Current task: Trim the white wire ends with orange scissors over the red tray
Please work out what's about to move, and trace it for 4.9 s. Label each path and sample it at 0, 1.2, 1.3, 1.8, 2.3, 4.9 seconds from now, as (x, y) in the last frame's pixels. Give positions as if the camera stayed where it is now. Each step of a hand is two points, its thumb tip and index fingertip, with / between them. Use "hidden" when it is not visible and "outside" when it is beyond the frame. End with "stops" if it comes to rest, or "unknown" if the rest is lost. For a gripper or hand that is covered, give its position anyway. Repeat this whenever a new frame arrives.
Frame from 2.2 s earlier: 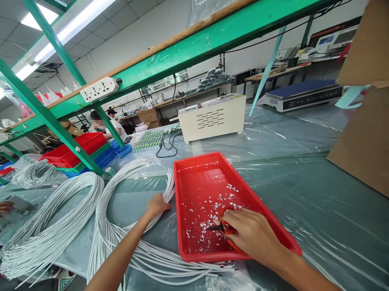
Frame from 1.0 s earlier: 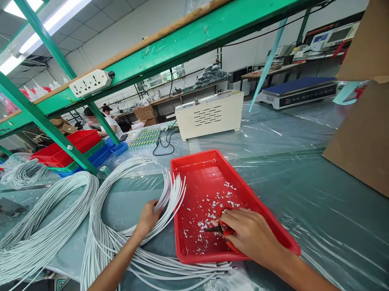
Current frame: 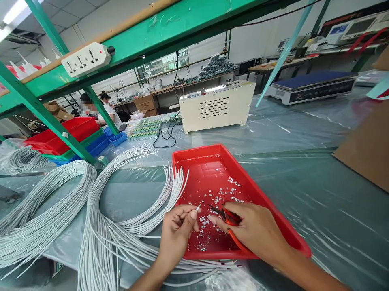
orange-handled scissors: (230, 218) (225, 230) (225, 231) (225, 233) (223, 230) hidden
single white wire: (163, 236) (172, 237) (181, 234) (182, 235) (181, 237) (172, 219)
left hand: (197, 210)/(202, 212) (204, 222)/(203, 227) (203, 224)/(203, 228) (201, 224)/(203, 229) (200, 227)/(205, 230) (189, 230)/(195, 238)
right hand: (212, 216)/(237, 226) (209, 222)/(231, 233) (208, 225)/(233, 238) (213, 227)/(235, 242) (205, 227)/(216, 232) unknown

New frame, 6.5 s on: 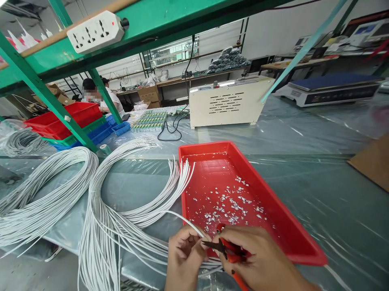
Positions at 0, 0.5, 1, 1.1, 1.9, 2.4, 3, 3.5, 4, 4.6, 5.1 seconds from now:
orange-handled scissors: (229, 253) (223, 236) (226, 237) (229, 246) (223, 239) (230, 243) (233, 231) (234, 232) (234, 235) (227, 233) (237, 223)
single white wire: (184, 219) (181, 225) (182, 221) (183, 219) (183, 222) (183, 219) (184, 241) (189, 244) (188, 244) (193, 254) (189, 246)
left hand: (211, 238)/(214, 244) (207, 244)/(212, 245) (202, 237)/(206, 239) (204, 234)/(208, 240) (203, 236)/(215, 248) (201, 229)/(206, 247) (204, 236)/(211, 233) (205, 232)/(214, 230) (204, 233)/(214, 236) (215, 251)/(223, 266) (209, 236)/(208, 237)
right hand: (229, 256)/(236, 266) (210, 249)/(216, 255) (209, 246)/(218, 252) (218, 251)/(227, 259) (206, 246)/(215, 250) (209, 244)/(215, 251) (218, 224)/(217, 229) (214, 227)/(209, 224) (210, 232)/(209, 235) (208, 222)/(208, 231) (220, 213)/(218, 218)

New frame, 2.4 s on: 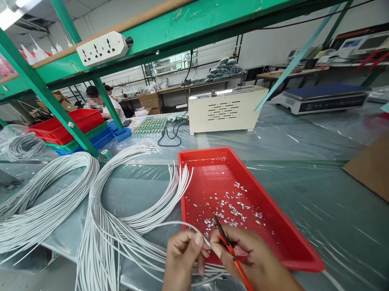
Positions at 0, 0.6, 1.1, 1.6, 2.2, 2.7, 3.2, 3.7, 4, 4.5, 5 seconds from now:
orange-handled scissors: (229, 247) (232, 235) (233, 236) (233, 239) (226, 237) (236, 227) (236, 236) (231, 237) (230, 232) (229, 211) (227, 214)
single white wire: (184, 224) (185, 245) (189, 248) (189, 248) (193, 258) (189, 251) (191, 248) (191, 249) (190, 247) hidden hidden
left hand: (200, 233)/(206, 252) (204, 241)/(210, 237) (205, 236)/(213, 235) (204, 237)/(214, 241) (214, 254)/(222, 271) (209, 241)/(208, 242) (209, 240)/(210, 242) (212, 238)/(221, 246) (208, 233)/(219, 244) unknown
right hand: (208, 248)/(215, 255) (218, 228)/(216, 234) (213, 231)/(209, 229) (210, 236)/(209, 239) (207, 227)/(208, 235) (220, 218)/(218, 223) (213, 239)/(212, 239) (215, 239)/(215, 237) (222, 226)/(217, 227) (222, 209)/(234, 217) (221, 212)/(232, 220)

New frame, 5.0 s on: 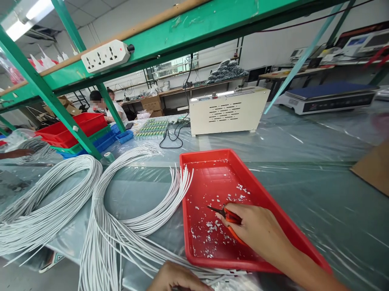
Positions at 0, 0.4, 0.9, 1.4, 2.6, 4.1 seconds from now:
orange-handled scissors: (229, 217) (228, 218) (225, 220) (220, 196) (245, 233) (241, 240)
single white wire: hidden hidden (166, 206) (173, 212) (194, 234) (194, 243)
left hand: outside (175, 215)/(180, 209) (169, 205)/(170, 207) (175, 213)/(176, 216) (211, 225)/(216, 221) (217, 236)/(224, 243)
right hand: (223, 214)/(234, 223) (226, 217)/(232, 224) (225, 220)/(229, 226) (204, 189)/(203, 188) (220, 224)/(231, 231) (225, 233)/(251, 245)

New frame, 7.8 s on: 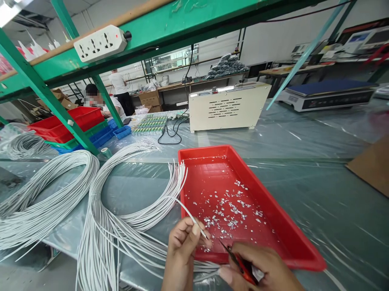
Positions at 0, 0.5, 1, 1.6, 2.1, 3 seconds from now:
orange-handled scissors: hidden (233, 248) (227, 248) (222, 253) (235, 227) (250, 243)
single white wire: (184, 206) (183, 219) (182, 220) (185, 213) (188, 205) (189, 218)
left hand: (202, 225)/(206, 233) (205, 234)/(208, 234) (208, 235)/(211, 236) (213, 229)/(209, 239) (205, 219)/(207, 231) (212, 225)/(214, 220)

